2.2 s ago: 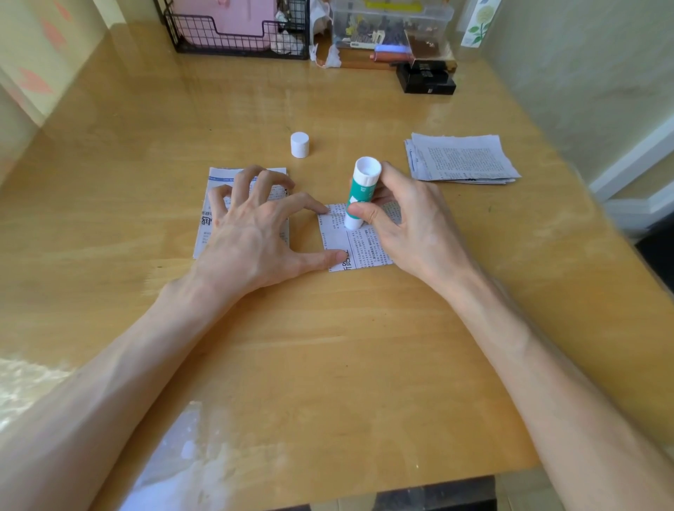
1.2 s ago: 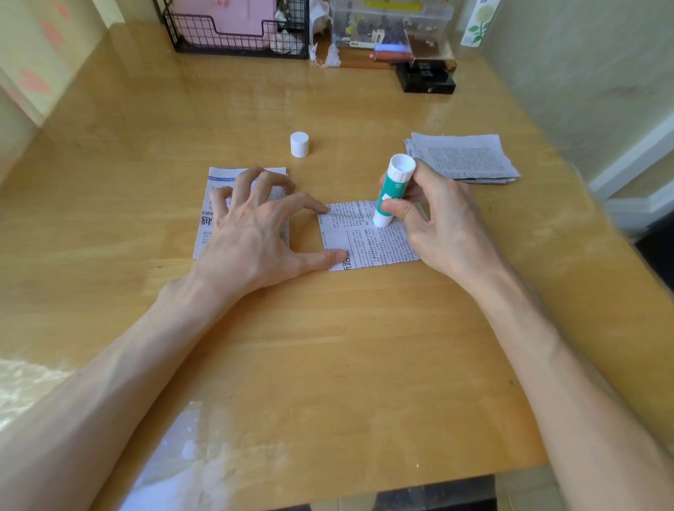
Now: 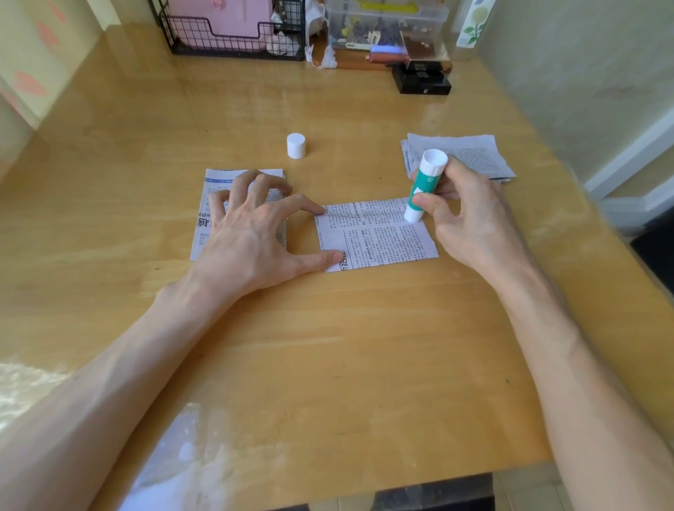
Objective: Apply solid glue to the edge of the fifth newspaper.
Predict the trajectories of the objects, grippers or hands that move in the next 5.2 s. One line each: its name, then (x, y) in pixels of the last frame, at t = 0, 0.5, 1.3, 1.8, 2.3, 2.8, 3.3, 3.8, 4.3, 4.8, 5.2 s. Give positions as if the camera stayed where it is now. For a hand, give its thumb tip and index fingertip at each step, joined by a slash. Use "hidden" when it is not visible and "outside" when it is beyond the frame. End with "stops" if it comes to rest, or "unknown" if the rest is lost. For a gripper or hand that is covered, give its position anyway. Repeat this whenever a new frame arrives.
green and white glue stick: (424, 185) (475, 150) (349, 198) (342, 201) (341, 201) (355, 200) (370, 200) (385, 201) (397, 198) (408, 198) (420, 198)
right hand: (419, 196)/(419, 183) (467, 146)/(469, 137) (339, 204)/(346, 192) (349, 208)/(337, 189) (330, 208)/(347, 203) (342, 206)/(364, 203) (362, 209)/(373, 201) (377, 207)/(383, 199) (385, 202)/(400, 202) (396, 202)/(412, 200) (406, 200)/(424, 198)

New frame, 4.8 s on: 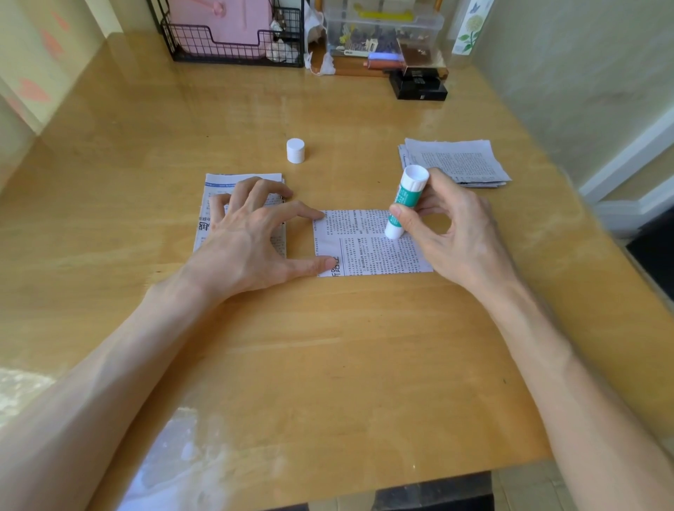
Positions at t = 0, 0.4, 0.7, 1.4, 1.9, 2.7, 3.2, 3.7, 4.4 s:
green and white glue stick: (405, 201) (417, 201) (422, 200) (428, 175) (343, 211) (345, 216) (347, 222) (352, 218) (355, 207)
right hand: (393, 205)/(410, 203) (404, 203)/(421, 202) (410, 203)/(430, 201) (419, 176)/(424, 164) (333, 224)/(344, 203) (339, 233)/(346, 222) (329, 241)/(359, 224) (349, 232)/(357, 219) (342, 220)/(359, 211)

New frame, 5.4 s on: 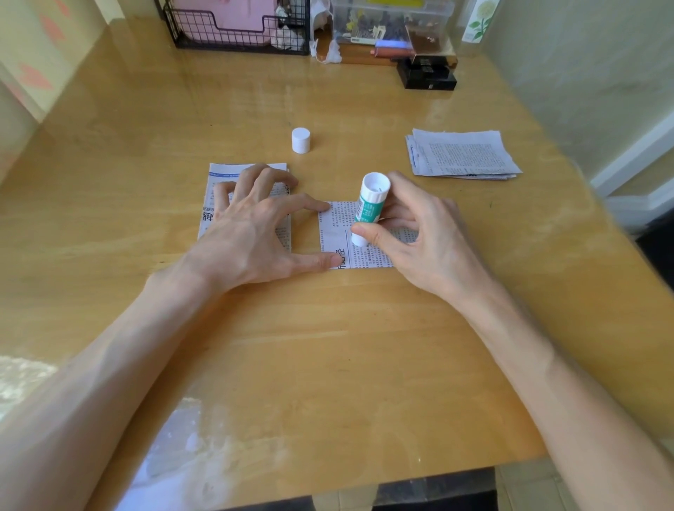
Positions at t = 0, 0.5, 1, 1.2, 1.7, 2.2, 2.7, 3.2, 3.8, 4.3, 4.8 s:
green and white glue stick: (369, 209) (370, 194) (379, 206) (381, 213) (383, 203) (381, 193) (395, 207) (395, 208) (398, 194) (402, 205) (404, 210)
right hand: (353, 222)/(377, 209) (354, 208)/(378, 195) (366, 219)/(380, 206) (368, 226)/(383, 212) (370, 218)/(386, 201) (369, 205)/(386, 190) (380, 221)/(394, 209) (378, 223)/(406, 210) (385, 209)/(394, 192) (386, 218)/(403, 202) (396, 225)/(398, 209)

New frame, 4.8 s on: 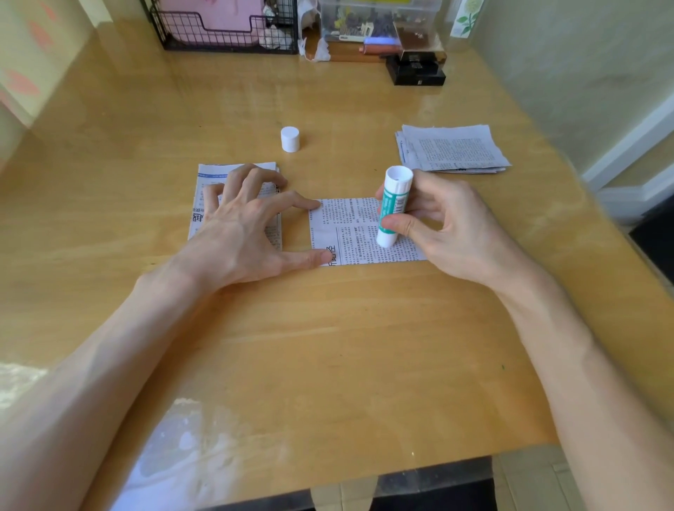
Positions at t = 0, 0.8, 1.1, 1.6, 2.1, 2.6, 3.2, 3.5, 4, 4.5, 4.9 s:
green and white glue stick: (393, 205) (397, 195) (397, 190) (409, 207) (408, 208) (407, 188) (415, 200) (421, 209) (419, 202) (421, 188) (432, 205)
right hand: (385, 221)/(387, 205) (384, 210)/(398, 194) (384, 204)/(397, 190) (396, 224)/(397, 203) (412, 223)/(402, 204) (409, 203)/(405, 186) (403, 215)/(415, 198) (401, 225)/(422, 200) (402, 215)/(423, 199) (406, 198)/(429, 188) (417, 218)/(430, 199)

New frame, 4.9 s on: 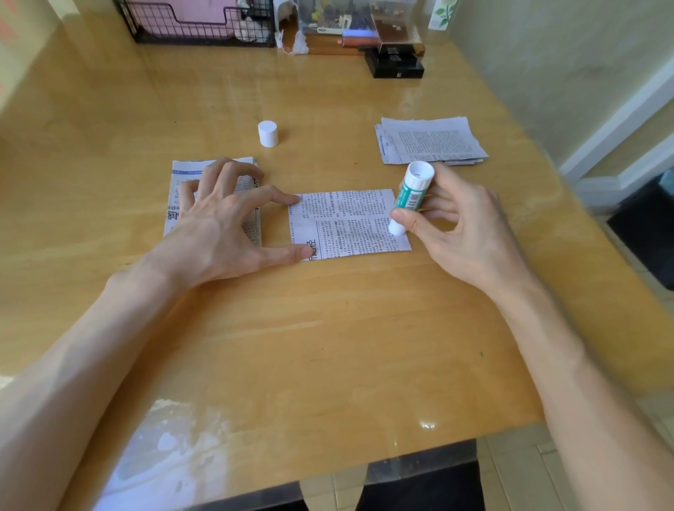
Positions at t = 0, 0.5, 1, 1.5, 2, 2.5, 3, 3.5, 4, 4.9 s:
green and white glue stick: (410, 197) (414, 210) (410, 215) (404, 213) (390, 213) (371, 211) (348, 211) (332, 212) (315, 209) (301, 222)
left hand: (312, 252)/(297, 201) (312, 250)/(297, 200) (312, 251)/(297, 200) (312, 251)/(297, 201) (312, 251)/(297, 201) (311, 251)/(297, 200) (310, 249)/(297, 198) (287, 219)/(295, 200) (281, 220)/(293, 203) (291, 227)/(286, 206)
right hand: (395, 210)/(408, 190) (399, 221)/(415, 209) (398, 230)/(413, 217) (404, 230)/(396, 208) (386, 230)/(381, 208) (369, 229)/(373, 211) (349, 227)/(356, 210) (333, 228)/(337, 209) (317, 226)/(322, 206) (302, 238)/(310, 221)

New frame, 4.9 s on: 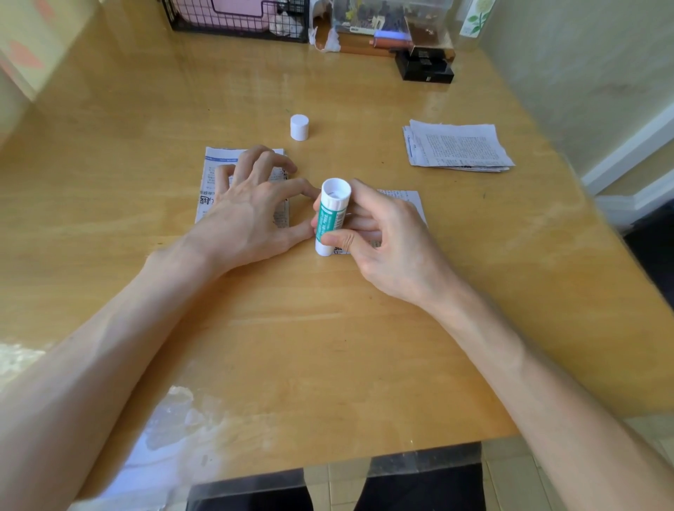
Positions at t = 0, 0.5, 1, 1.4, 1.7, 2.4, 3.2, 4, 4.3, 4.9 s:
green and white glue stick: (331, 216) (341, 216) (354, 216) (367, 215) (376, 218) (406, 218) (440, 219) (468, 184) (419, 156) (352, 108)
left hand: (319, 220)/(313, 200) (324, 220)/(320, 198) (323, 220)/(321, 197) (323, 219)/(322, 195) (323, 219)/(322, 196) (322, 220)/(322, 196) (323, 220)/(321, 196) (321, 224)/(323, 193) (331, 225)/(322, 199) (313, 186)/(305, 170)
right hand: (331, 232)/(339, 216) (337, 229)/(339, 209) (347, 230)/(358, 214) (360, 229)/(372, 215) (375, 232)/(379, 219) (404, 234)/(407, 217) (438, 235)/(440, 219) (460, 196)/(470, 182) (414, 169)/(416, 153) (340, 127)/(354, 106)

